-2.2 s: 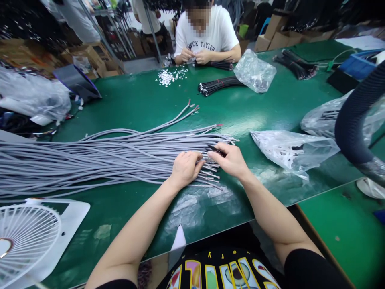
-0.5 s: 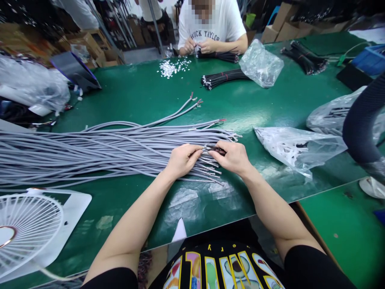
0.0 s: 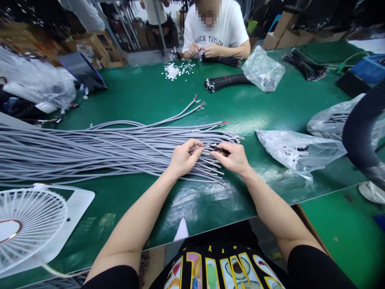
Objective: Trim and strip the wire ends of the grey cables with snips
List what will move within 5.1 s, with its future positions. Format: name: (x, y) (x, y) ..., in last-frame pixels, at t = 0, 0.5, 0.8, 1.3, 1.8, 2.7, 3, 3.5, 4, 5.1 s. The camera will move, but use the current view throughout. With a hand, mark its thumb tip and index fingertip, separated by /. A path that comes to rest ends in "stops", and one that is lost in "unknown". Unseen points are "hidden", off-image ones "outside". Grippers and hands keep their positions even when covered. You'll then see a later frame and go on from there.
small black snips: (221, 151) (222, 148) (221, 150) (216, 153) (211, 156) (217, 157) (218, 152) (235, 139) (219, 146) (221, 146)
single grey cable: (203, 146) (205, 145) (206, 146) (205, 147) (203, 148) (206, 166) (207, 160) (205, 150) (205, 147) (206, 145)
left hand: (203, 149)/(202, 148) (203, 149)/(205, 148) (204, 150)/(211, 144) (204, 151)/(210, 143) (203, 148)/(203, 136) (204, 165)/(210, 146) (205, 159)/(211, 144) (205, 151)/(206, 135) (206, 149)/(207, 134) (207, 145)/(204, 149)
right hand: (211, 151)/(217, 155) (213, 149)/(219, 153) (211, 152)/(217, 155) (215, 154)/(206, 150) (210, 155)/(207, 157) (206, 163)/(206, 169) (206, 155)/(204, 158) (220, 140)/(212, 138) (204, 150)/(203, 150) (219, 149)/(212, 153)

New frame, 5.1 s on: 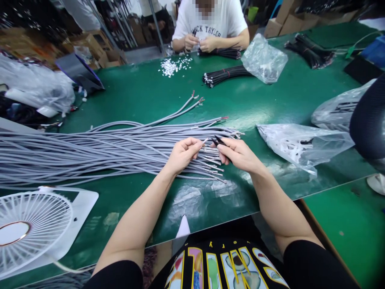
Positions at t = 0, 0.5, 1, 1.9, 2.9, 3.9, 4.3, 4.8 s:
small black snips: (220, 143) (218, 147) (228, 134) (221, 151) (221, 159) (221, 142) (223, 150) (224, 142)
single grey cable: (204, 142) (204, 142) (207, 146) (208, 157) (208, 158) (206, 149) (208, 149) (211, 156)
left hand: (205, 142)/(202, 147) (205, 142)/(203, 148) (208, 146)/(205, 152) (206, 155)/(203, 160) (208, 158)/(202, 166) (207, 147)/(204, 151) (208, 150)/(205, 157) (211, 162)/(213, 159)
right hand: (217, 146)/(211, 150) (213, 147)/(207, 153) (221, 139)/(216, 139) (211, 155)/(214, 161) (218, 159)/(210, 159) (208, 154)/(211, 155) (216, 151)/(209, 149) (211, 151)/(215, 153)

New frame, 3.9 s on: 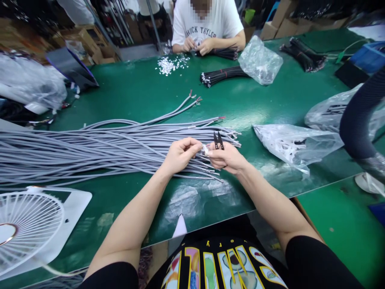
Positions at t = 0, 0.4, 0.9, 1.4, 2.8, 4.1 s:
small black snips: (218, 142) (221, 150) (221, 142) (218, 153) (213, 154) (205, 164)
single grey cable: (203, 149) (206, 149) (208, 155) (203, 146) (205, 157) (202, 162)
left hand: (204, 146)/(201, 151) (205, 149)/(202, 157) (208, 161)/(210, 158) (204, 147)/(204, 143) (205, 157)/(200, 158) (206, 158)/(201, 160)
right hand: (205, 153)/(208, 155) (213, 151)/(207, 148) (208, 151)/(212, 153) (207, 150)/(203, 152) (212, 155)/(208, 160) (208, 164)/(206, 168)

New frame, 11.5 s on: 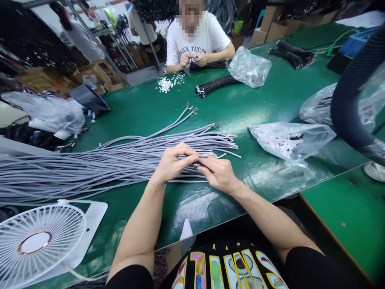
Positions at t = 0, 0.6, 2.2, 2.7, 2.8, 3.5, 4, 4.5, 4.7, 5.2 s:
small black snips: (201, 165) (221, 160) (218, 143) hidden hidden hidden hidden hidden hidden hidden
bundle of long grey cables: (105, 167) (105, 167) (105, 167) (105, 167) (105, 167) (85, 174) (68, 179) (41, 191) (41, 191) outside
single grey cable: (197, 161) (211, 157) hidden hidden hidden hidden hidden hidden hidden hidden
left hand: (200, 157)/(200, 159) (210, 154)/(212, 154) (177, 217)/(177, 206) (174, 224)/(173, 222) (174, 223)/(174, 223) (1, 270)/outside outside outside outside unknown
right hand: (198, 167)/(195, 162) (206, 162)/(210, 171) (209, 146)/(213, 148) unknown

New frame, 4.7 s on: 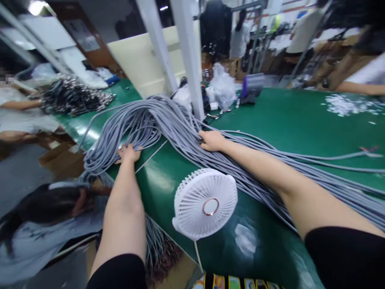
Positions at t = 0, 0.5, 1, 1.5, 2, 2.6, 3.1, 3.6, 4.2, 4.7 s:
bundle of long grey cables: (192, 140) (248, 153) (317, 196) stops
right hand: (200, 144)/(198, 137) (290, 162)/(289, 151) outside outside outside outside outside outside outside outside

